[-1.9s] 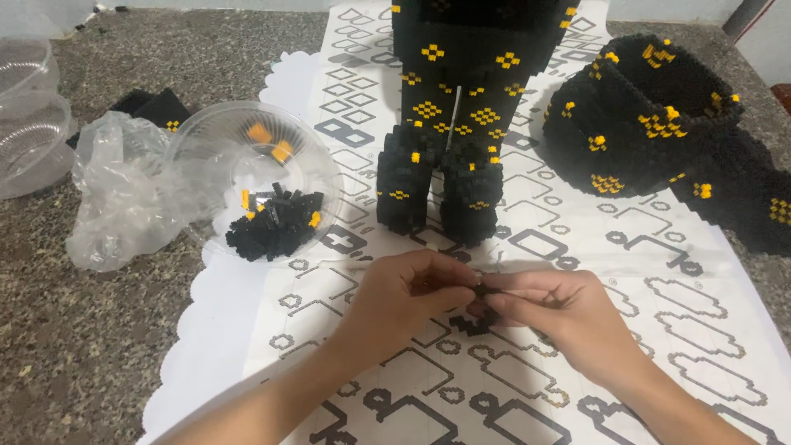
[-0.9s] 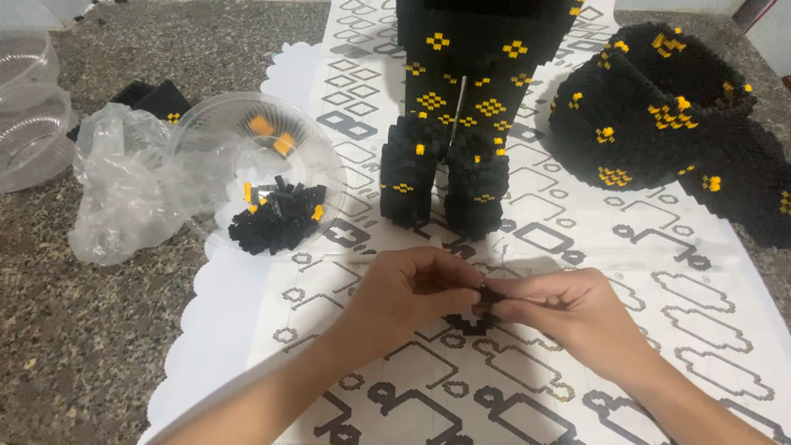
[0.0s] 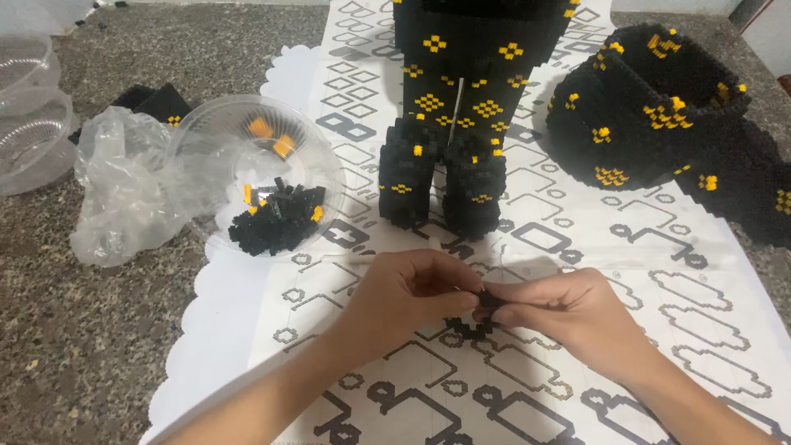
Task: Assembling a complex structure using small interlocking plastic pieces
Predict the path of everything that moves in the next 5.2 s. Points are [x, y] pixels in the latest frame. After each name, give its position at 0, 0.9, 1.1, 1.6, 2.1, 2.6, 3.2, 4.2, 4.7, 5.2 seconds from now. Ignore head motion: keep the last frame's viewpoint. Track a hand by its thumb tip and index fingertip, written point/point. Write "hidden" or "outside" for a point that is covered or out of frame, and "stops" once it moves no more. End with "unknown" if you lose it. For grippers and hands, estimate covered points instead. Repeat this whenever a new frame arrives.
small white plastic hammer: [367, 258] [367, 258] [367, 258] [367, 258] [367, 258] [367, 258] [367, 258] [367, 258] [367, 258] [387, 261]
left hand: [471, 300]/[476, 284] [473, 293]/[482, 280] [478, 292]/[482, 280] [468, 295]/[477, 286] [471, 291]/[489, 280] [471, 290]/[487, 278] [467, 292]/[481, 280] [470, 295]/[480, 286] [467, 295]/[479, 292] [431, 276]/[429, 264]
right hand: [499, 317]/[483, 290] [498, 308]/[480, 284] [499, 304]/[479, 285] [496, 309]/[484, 282] [496, 310]/[490, 272] [497, 310]/[491, 273] [494, 312]/[488, 270] [487, 315]/[476, 264] [486, 316]/[474, 266] [485, 316]/[473, 285]

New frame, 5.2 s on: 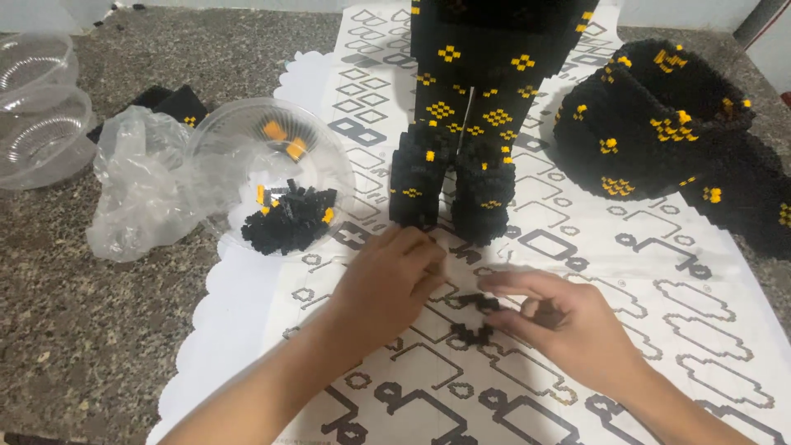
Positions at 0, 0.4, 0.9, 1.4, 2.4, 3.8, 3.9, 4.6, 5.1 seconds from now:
small black brick ring: [475, 318] [475, 316] [473, 319] [473, 318] [475, 319] [479, 319] [479, 320] [488, 274] [499, 277]
small white plastic hammer: [402, 261] [409, 259] [475, 280] [471, 280] [466, 281] [434, 260] [434, 261] hidden hidden
left hand: [440, 278]/[438, 267] [417, 269]/[453, 246] [480, 287]/[479, 291] [469, 288]/[470, 284] [473, 290]/[477, 291] [435, 258]/[438, 256] [429, 261]/[434, 266] [467, 276]/[463, 255] [474, 282]/[467, 275]
right hand: [492, 319]/[481, 288] [484, 336]/[481, 298] [488, 334]/[478, 283] [488, 334]/[477, 288] [488, 334]/[476, 281] [494, 337]/[487, 275] [497, 341]/[489, 279] [530, 267]/[495, 258] [524, 286]/[508, 256]

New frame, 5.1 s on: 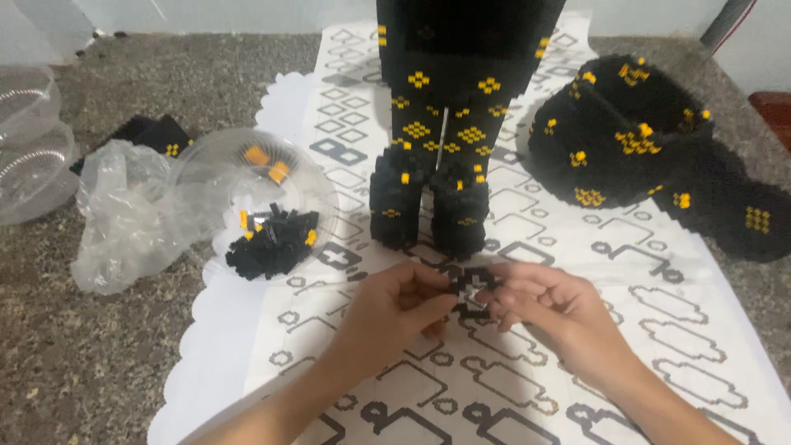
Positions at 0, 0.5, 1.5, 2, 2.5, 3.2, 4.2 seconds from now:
small black brick ring: [476, 294] [472, 295] [467, 310] [463, 316] [468, 304] [471, 302] [465, 308]
left hand: [451, 302]/[445, 294] [451, 304]/[447, 298] [447, 321]/[449, 304] [266, 202]/[273, 198] [288, 213]/[286, 215] [274, 219]/[279, 218] [273, 310]/[286, 304]
right hand: [500, 302]/[485, 272] [500, 298]/[475, 276] [494, 307]/[477, 301] [494, 310]/[478, 302] [496, 301]/[480, 291] [500, 302]/[487, 286] [494, 306]/[477, 290]

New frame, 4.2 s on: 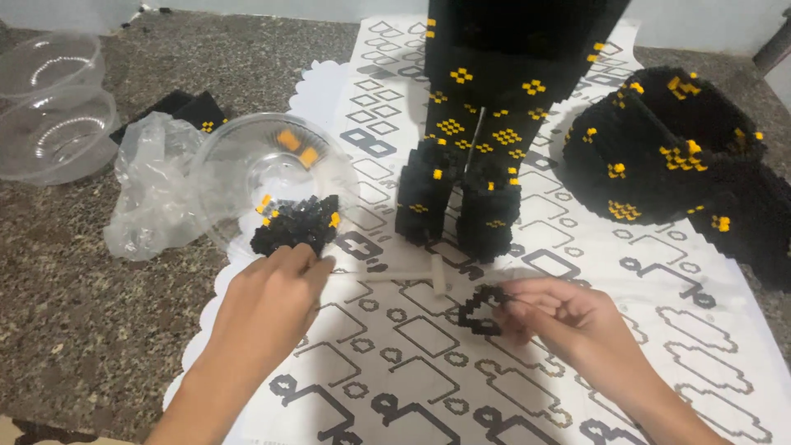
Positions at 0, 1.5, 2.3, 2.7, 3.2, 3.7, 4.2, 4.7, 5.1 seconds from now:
small black brick ring: [484, 310] [495, 304] [506, 300] [507, 295] [509, 293] [507, 288] [486, 289] [494, 283] [497, 285]
tiny black brick: hidden [520, 285] [546, 288] [553, 279] [558, 268] [536, 286] [517, 306] [510, 307] [505, 308]
left hand: [291, 293]/[306, 288] [486, 305]/[487, 269] [494, 319]/[498, 281] [480, 303]/[497, 272] [488, 315]/[489, 285] [484, 309]/[484, 281] [475, 292]/[475, 269] [476, 292]/[477, 271] [490, 310]/[491, 273]
right hand: [515, 311]/[498, 294] [523, 293]/[500, 289] [549, 297]/[528, 305] [557, 286]/[535, 288] [563, 275]/[542, 274] [541, 287]/[520, 305] [524, 307]/[501, 312] [519, 311]/[507, 306] [516, 313]/[508, 294]

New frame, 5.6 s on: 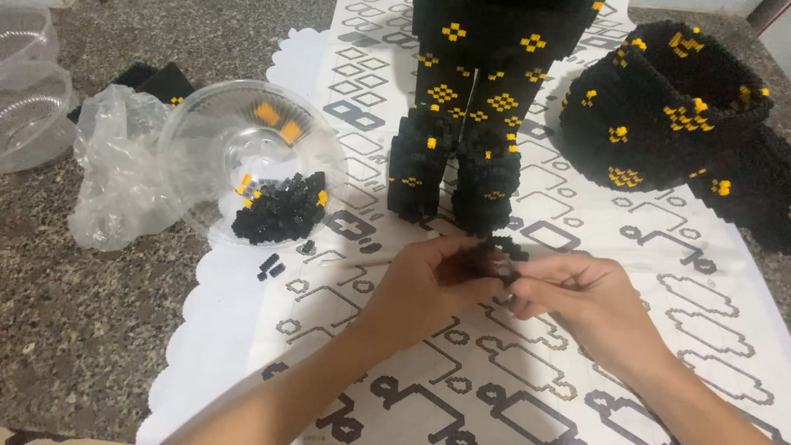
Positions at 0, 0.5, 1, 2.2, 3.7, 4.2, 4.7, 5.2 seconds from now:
small black brick ring: [496, 261] [495, 258] [494, 256] [493, 259] [484, 288] [489, 284] [481, 292] [496, 291]
small white plastic hammer: [368, 262] [368, 262] [368, 262] [368, 262] [473, 286] [474, 292] [452, 278] [434, 280]
left hand: [499, 286]/[501, 263] [495, 279]/[502, 249] [495, 277]/[494, 241] [493, 280]/[499, 248] [464, 283]/[479, 281] [478, 298]/[473, 306] [440, 289]/[454, 286] [440, 293]/[449, 291]
right hand: [519, 289]/[513, 273] [516, 289]/[511, 270] [519, 287]/[512, 271] [520, 292]/[511, 271] [506, 309]/[511, 305] [518, 304]/[508, 300] [501, 316]/[487, 286] [508, 318]/[492, 287]

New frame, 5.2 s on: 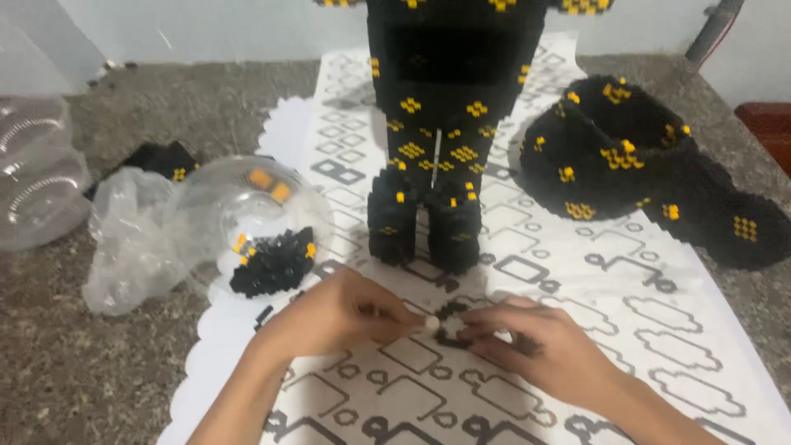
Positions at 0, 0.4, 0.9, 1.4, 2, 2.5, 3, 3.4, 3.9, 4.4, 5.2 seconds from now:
small white plastic hammer: [402, 319] [411, 302] [415, 303] [431, 297] [431, 309] [404, 305] [413, 324] [433, 336] [439, 315] [413, 289] [394, 300]
left hand: [412, 330]/[422, 328] [425, 313]/[434, 307] [432, 313]/[439, 305] [447, 306]/[452, 300] [445, 311]/[464, 306] [419, 315]/[426, 311] [420, 334]/[432, 325] [448, 347]/[458, 341] [451, 323]/[464, 309] [409, 294]/[421, 280] [280, 235]/[285, 224]
right hand: [476, 349]/[461, 321] [479, 346]/[462, 316] [469, 347]/[464, 312] [466, 358]/[468, 302] [467, 358]/[465, 302] [466, 357]/[462, 287] [467, 355]/[468, 312] [469, 367]/[464, 298] [468, 364]/[464, 278] [467, 362]/[462, 289] [471, 354]/[457, 309]

